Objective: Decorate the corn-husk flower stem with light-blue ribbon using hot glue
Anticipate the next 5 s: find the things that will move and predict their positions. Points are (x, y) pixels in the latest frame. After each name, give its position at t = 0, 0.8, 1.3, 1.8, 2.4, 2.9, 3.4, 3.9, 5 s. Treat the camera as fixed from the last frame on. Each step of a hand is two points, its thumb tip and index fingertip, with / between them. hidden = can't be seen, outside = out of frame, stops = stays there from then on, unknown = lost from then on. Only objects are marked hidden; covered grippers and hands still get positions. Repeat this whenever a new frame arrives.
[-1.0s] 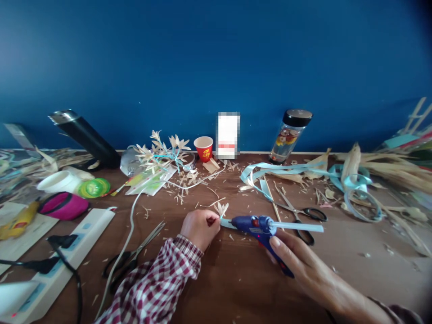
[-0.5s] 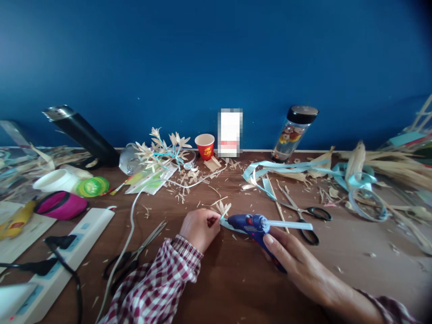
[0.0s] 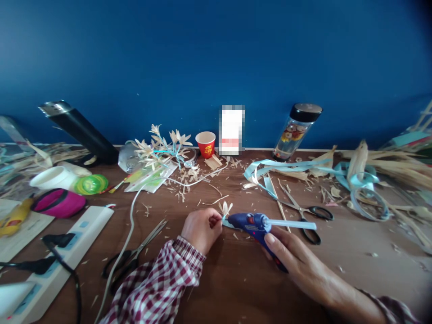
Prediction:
right hand: (266, 236)/(266, 253) (264, 233)/(263, 250) (263, 234)/(259, 240) (263, 236)/(254, 230) (265, 239)/(257, 229) (265, 235)/(257, 224) (270, 235)/(263, 231) (268, 233)/(260, 228) (270, 234)/(263, 226)

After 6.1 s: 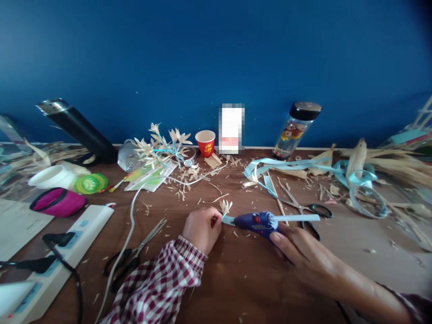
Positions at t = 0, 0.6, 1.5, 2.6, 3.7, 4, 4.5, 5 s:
right hand: (275, 236)/(267, 226) (276, 236)/(265, 226) (281, 237)/(268, 223) (273, 236)/(263, 227) (267, 227)/(260, 226) (272, 228)/(265, 229) (269, 227)/(263, 233) (272, 234)/(264, 233)

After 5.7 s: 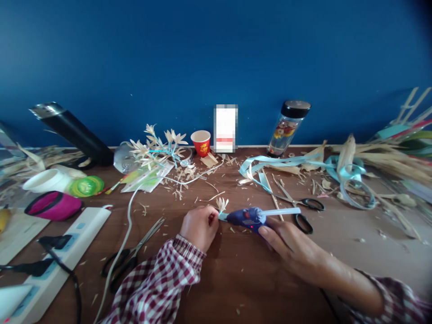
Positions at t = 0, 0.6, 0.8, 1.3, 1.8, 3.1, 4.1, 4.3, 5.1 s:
blue hot glue gun: (250, 218) (251, 214) (254, 216) (251, 214) (256, 220) (332, 215) stops
corn-husk flower with thin stem: (221, 206) (222, 205) (221, 206) (222, 206) (222, 206) (241, 203) (237, 205) (233, 202) (233, 200)
short light-blue ribbon strip: (223, 217) (225, 217) (226, 218) (226, 218) (225, 217) (253, 220) (278, 234) (269, 228) (252, 205)
left hand: (216, 217)/(219, 220) (215, 217)/(218, 218) (215, 217)/(219, 219) (215, 217)/(219, 218) (216, 215)/(218, 220) (246, 213)/(239, 214) (245, 213)/(242, 212) (240, 210)/(235, 210) (240, 209)/(235, 208)
right hand: (266, 226)/(260, 232) (267, 225)/(260, 230) (269, 227)/(262, 231) (267, 224)/(260, 232) (273, 231)/(267, 238) (262, 211)/(249, 216) (268, 201)/(252, 214) (274, 194)/(267, 209) (259, 208)/(255, 211)

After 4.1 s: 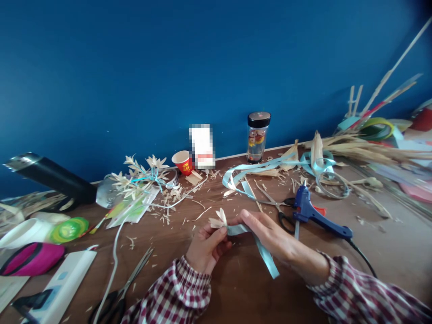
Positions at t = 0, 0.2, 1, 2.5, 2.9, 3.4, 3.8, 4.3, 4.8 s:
corn-husk flower with thin stem: (219, 221) (214, 218) (214, 217) (214, 224) (216, 223) (215, 224) stops
short light-blue ribbon strip: (258, 243) (251, 238) (232, 219) (235, 225) stops
left hand: (227, 227)/(226, 226) (221, 225)/(218, 226) (221, 224)/(218, 224) (222, 230)/(219, 226) (223, 229)/(223, 224) (223, 229)/(219, 231) (223, 230)/(218, 228) (224, 231)/(219, 230) (222, 234)/(219, 218)
right hand: (242, 212)/(232, 228) (248, 204)/(246, 219) (238, 220)/(235, 223) (235, 226)/(232, 233) (236, 225)/(230, 229) (234, 228)/(231, 232) (233, 231)/(232, 236) (234, 234)/(234, 240) (235, 229)/(233, 234)

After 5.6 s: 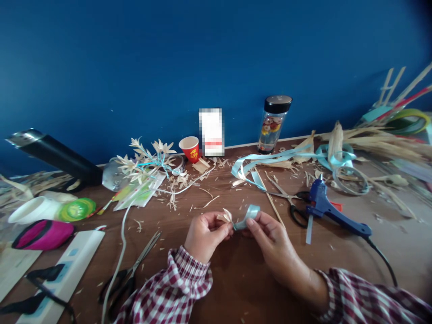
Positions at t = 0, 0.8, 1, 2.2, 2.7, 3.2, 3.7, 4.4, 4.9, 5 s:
left hand: (234, 225)/(234, 221) (234, 227)/(230, 226) (235, 225)/(230, 224) (236, 226)/(228, 224) (236, 227)/(227, 225) (237, 223)/(236, 216) (237, 218)/(233, 214) (240, 221)/(235, 223) (240, 221)/(230, 215) (241, 220)/(227, 211)

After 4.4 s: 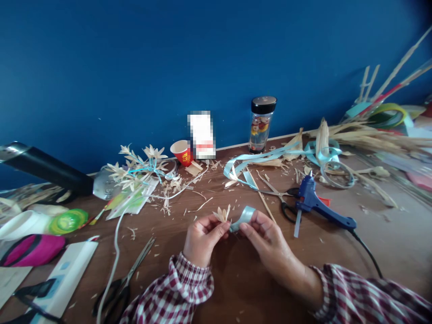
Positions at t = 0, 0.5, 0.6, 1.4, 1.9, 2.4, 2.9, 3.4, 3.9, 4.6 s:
left hand: (231, 222)/(227, 224) (231, 222)/(222, 216) (232, 221)/(219, 212) (229, 219)/(220, 212) (227, 218)/(225, 220) (234, 223)/(232, 224) (234, 223)/(231, 224) (235, 225)/(231, 226) stops
right hand: (240, 225)/(242, 227) (239, 228)/(238, 227) (238, 227)/(238, 228) (233, 233)/(236, 224) (238, 225)/(244, 221) (236, 227)/(241, 222) (236, 227)/(238, 221) (239, 223)/(236, 227) stops

